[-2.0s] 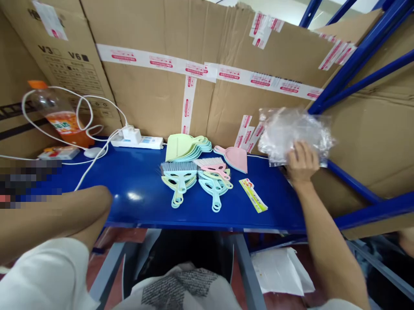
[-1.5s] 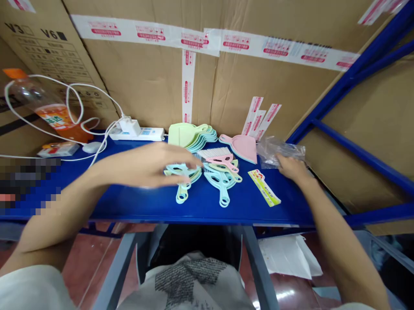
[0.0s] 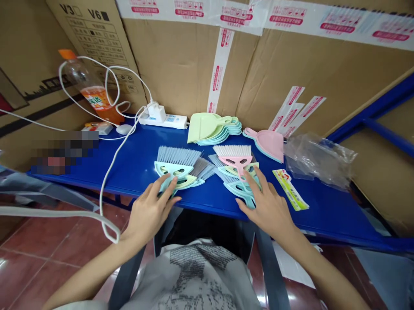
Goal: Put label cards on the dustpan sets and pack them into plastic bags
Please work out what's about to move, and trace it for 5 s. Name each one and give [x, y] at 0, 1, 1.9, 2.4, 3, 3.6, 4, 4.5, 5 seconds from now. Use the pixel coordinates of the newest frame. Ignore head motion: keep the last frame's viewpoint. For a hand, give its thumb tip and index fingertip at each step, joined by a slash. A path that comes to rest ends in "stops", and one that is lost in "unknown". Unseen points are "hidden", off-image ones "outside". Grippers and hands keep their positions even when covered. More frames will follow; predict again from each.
pink brush: [235, 159] [198, 176] [198, 184] [209, 181] [233, 173] [219, 172] [237, 148] [280, 149] [281, 167]
stack of blue and green brushes: [176, 170] [160, 140] [165, 141] stops
green brush: [237, 171] [212, 159] [237, 159] [237, 159] [237, 159] [237, 159] [237, 159] [249, 161] [242, 165]
light blue brush: [237, 183] [179, 162] [181, 163] [181, 163] [181, 163] [195, 158] [211, 167] [207, 163] [221, 173]
light blue brush: [241, 190] hidden hidden hidden hidden hidden [227, 178] [244, 176] [232, 180]
left hand: [176, 196]/[181, 177] [165, 159]/[164, 148] [195, 221]/[197, 178] [191, 194]/[209, 187] [208, 211]/[216, 212] [192, 181]/[201, 171] [208, 183]/[203, 159] [232, 190]/[250, 168] [214, 190]/[224, 165]
right hand: [242, 195]/[245, 172] [229, 190]/[224, 195] [220, 179]/[225, 177] [233, 187]/[234, 190] [252, 177]/[271, 186] [243, 176]/[249, 181] [260, 160]/[259, 165] [303, 164]/[300, 166] [270, 178]/[275, 168]

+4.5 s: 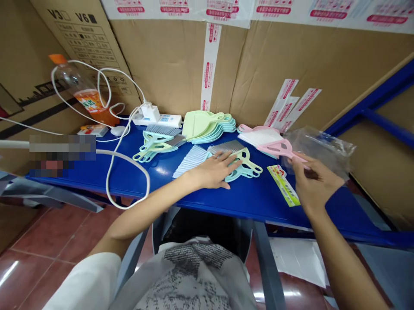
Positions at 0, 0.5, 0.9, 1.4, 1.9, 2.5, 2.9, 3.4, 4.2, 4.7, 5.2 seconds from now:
pink brush: [268, 143] [268, 159] [272, 165] stops
green brush: [241, 157] [235, 161] [223, 156] [225, 157] [232, 132] [230, 163] [224, 168] [185, 121] [158, 125] stops
light blue brush: [197, 161] [211, 169] [197, 163] [189, 156] [195, 151] [213, 159] [204, 166] [169, 111] [171, 131] [173, 132] [159, 132]
light blue brush: [238, 172] [224, 176] [209, 172] [214, 173] [220, 169] [222, 176] [208, 175] [175, 126] [172, 136] [173, 137] [159, 137]
left hand: [226, 187]/[244, 164] [208, 187]/[217, 162] [208, 184]/[204, 153] [199, 183]/[198, 159] [181, 159]/[194, 152] [217, 186]/[217, 179] [163, 161]/[168, 159] [157, 154]/[160, 147] unknown
right hand: [296, 158]/[293, 160] [263, 174]/[269, 163] [220, 174]/[229, 153] [235, 165]/[240, 165] [244, 147]/[250, 146] [243, 174]/[247, 174] [238, 177]/[241, 175] [193, 143]/[198, 136] [138, 135]/[142, 136] [141, 150]/[150, 139] [198, 128]/[193, 121]

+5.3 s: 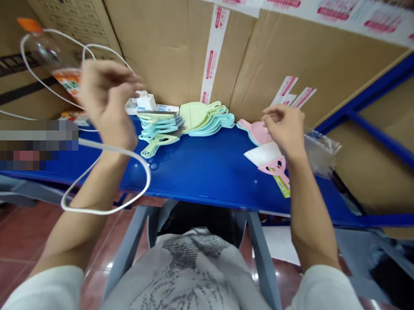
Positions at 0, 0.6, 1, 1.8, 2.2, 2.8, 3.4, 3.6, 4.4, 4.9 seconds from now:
pink brush: [268, 159] [268, 159] [268, 159] [268, 159] [281, 159] [265, 162] [248, 166] [240, 166] [249, 155] [232, 157]
pink dustpan: [257, 132] [257, 132] [266, 133] [262, 128] [251, 147] [237, 167] [228, 161] [222, 158] [220, 162] [220, 162]
left hand: [141, 99]/[134, 81] [242, 98]/[253, 101] [262, 123]/[262, 120] [244, 121]/[248, 120] [219, 146]/[222, 143] [210, 161]/[217, 151] [205, 150]/[211, 143] [209, 148]/[210, 146] [216, 141]/[206, 137] [215, 141]/[210, 139]
right hand: [254, 119]/[249, 114] [147, 159]/[171, 114] unknown

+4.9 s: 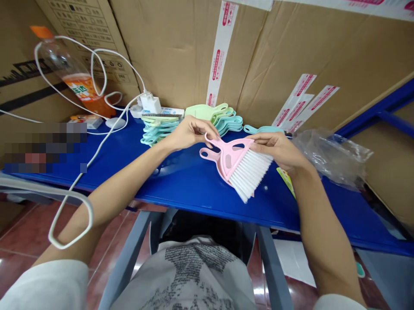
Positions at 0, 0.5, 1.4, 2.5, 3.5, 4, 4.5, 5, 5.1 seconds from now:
pink brush: [239, 164] [235, 166] [226, 159] [229, 162] [227, 166] [227, 155] [227, 170] [228, 166] [230, 172]
pink dustpan: [224, 169] [224, 169] [222, 167] [229, 167] [227, 170] [229, 160] [227, 176] [227, 172] [227, 178]
left hand: [221, 145]/[216, 143] [211, 152]/[213, 148] [219, 124]/[215, 123] [232, 161]/[228, 153] [235, 164]/[229, 157] [232, 150]/[224, 146] [228, 158]/[222, 143] [221, 156]/[214, 135] [224, 156]/[218, 140]
right hand: [247, 147]/[243, 142] [236, 149]/[236, 146] [238, 147]/[230, 148] [240, 140]/[237, 146] [235, 139]/[236, 140] [231, 144]/[232, 142] [225, 158]/[228, 161] [231, 160]/[227, 153] [231, 164]/[223, 153]

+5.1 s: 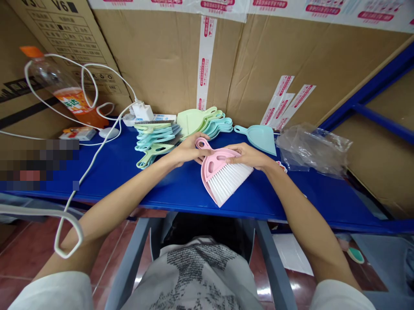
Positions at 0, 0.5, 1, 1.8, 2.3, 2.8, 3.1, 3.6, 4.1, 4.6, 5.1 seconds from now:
pink brush: [223, 171] [222, 165] [221, 157] [228, 152] [234, 150] [240, 149] [240, 149] [243, 143] [246, 139] stops
pink dustpan: [219, 176] [221, 171] [221, 162] [227, 156] [233, 154] [238, 153] [240, 154] [244, 145] [242, 140] [246, 139] [253, 139]
light blue dustpan: [261, 138] [261, 138] [256, 133] [256, 132] [258, 132] [267, 107] [210, 170] [197, 180] [201, 176] [209, 170] [205, 168]
left hand: [216, 156]/[209, 142] [210, 155]/[195, 156] [213, 163]/[212, 145] [213, 151]/[216, 146] [212, 149]/[218, 144] [216, 149]/[216, 151] [207, 129]/[210, 135] [204, 160]/[207, 156] [207, 156]/[208, 154] [205, 151]/[205, 151] [162, 110]/[155, 112]
right hand: [222, 163]/[215, 153] [232, 146]/[228, 143] [258, 137]/[253, 136] [253, 143]/[250, 140] [256, 143]/[253, 143] [261, 126]/[257, 127] [227, 188]/[223, 197] [222, 145]/[218, 138] [249, 154]/[235, 154] [261, 156]/[249, 151] [228, 144]/[221, 146]

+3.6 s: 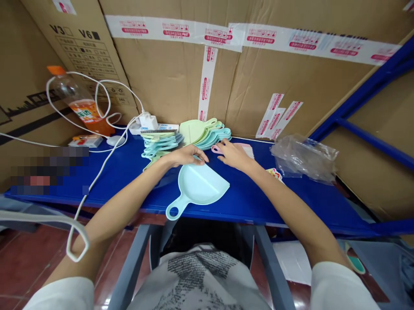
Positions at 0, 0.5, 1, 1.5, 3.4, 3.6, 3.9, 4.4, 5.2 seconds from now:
pink brush: [241, 152] [244, 147] stops
light blue dustpan: [201, 184] [204, 181] [210, 176] [209, 174] [209, 174] [209, 174] [209, 174] [215, 182] [221, 176]
light blue brush: hidden hidden hidden hidden [225, 137] [224, 139] [220, 155] [214, 166] [218, 170]
left hand: [205, 166]/[208, 163] [208, 163]/[209, 161] [206, 158]/[206, 158] [168, 121]/[162, 123] [163, 144]/[168, 140] [171, 137]/[171, 133] [196, 146]/[197, 147] [203, 161]/[207, 149] [203, 181]/[211, 153]
right hand: [221, 153]/[218, 147] [246, 161]/[234, 161] [257, 163]/[247, 159] [227, 152]/[221, 154] [236, 141]/[233, 141] [230, 151]/[226, 153] [223, 176]/[216, 180] [210, 184]/[210, 184] [225, 169]/[231, 169]

